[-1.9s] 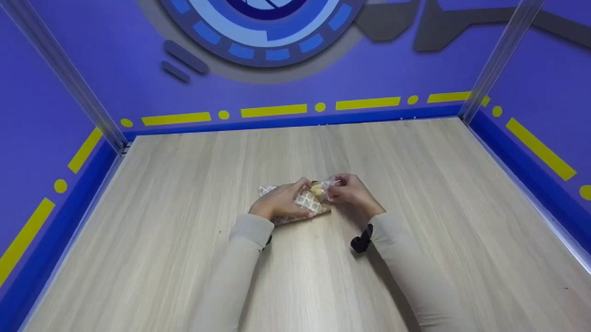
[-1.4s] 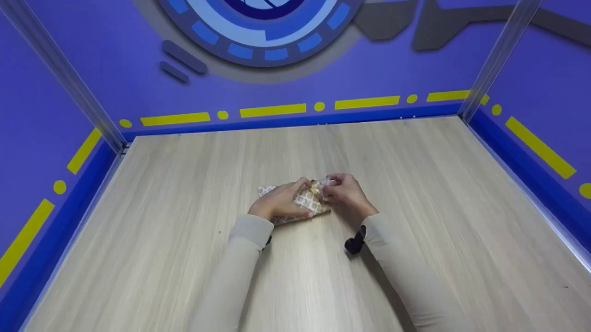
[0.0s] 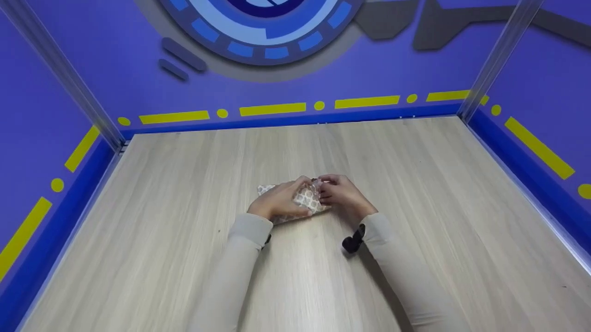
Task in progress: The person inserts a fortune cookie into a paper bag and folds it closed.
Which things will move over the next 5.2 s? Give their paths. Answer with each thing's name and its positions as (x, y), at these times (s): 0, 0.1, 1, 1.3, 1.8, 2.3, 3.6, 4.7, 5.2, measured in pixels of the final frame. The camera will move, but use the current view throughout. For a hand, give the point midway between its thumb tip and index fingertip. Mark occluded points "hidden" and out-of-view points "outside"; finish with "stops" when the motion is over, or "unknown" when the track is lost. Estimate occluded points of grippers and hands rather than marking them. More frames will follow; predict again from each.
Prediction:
patterned paper bag: (295, 203) (295, 203) (295, 202) (295, 202) (295, 201) (295, 201) (294, 205) (305, 214) (308, 213)
left hand: (315, 201) (315, 201) (316, 202) (315, 202) (315, 200) (318, 201) (305, 186) (301, 198) (300, 190)
right hand: (322, 186) (325, 184) (328, 171) (327, 170) (323, 169) (321, 169) (327, 176) (332, 191) (330, 187)

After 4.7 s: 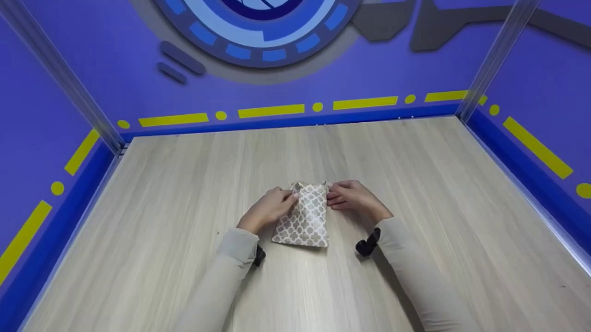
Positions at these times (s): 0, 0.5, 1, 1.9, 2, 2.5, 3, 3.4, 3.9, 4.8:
left hand: (300, 200) (298, 191) (295, 179) (298, 182) (298, 181) (296, 180) (295, 182) (295, 182) (297, 186) (294, 194)
right hand: (331, 192) (329, 189) (330, 179) (329, 177) (330, 177) (331, 178) (331, 178) (329, 180) (329, 183) (331, 190)

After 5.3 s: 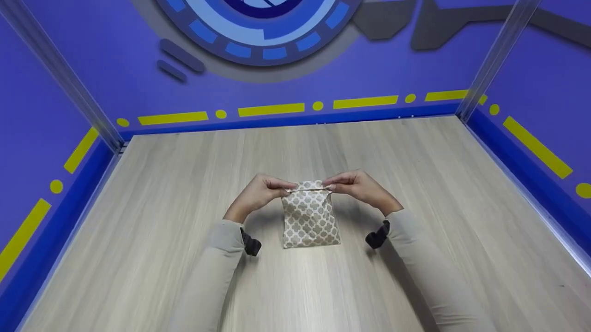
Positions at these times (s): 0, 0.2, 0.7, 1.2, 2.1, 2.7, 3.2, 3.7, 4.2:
right hand: (331, 190) (330, 190) (330, 190) (330, 187) (313, 191) (313, 192) (324, 189) (328, 189) (333, 187)

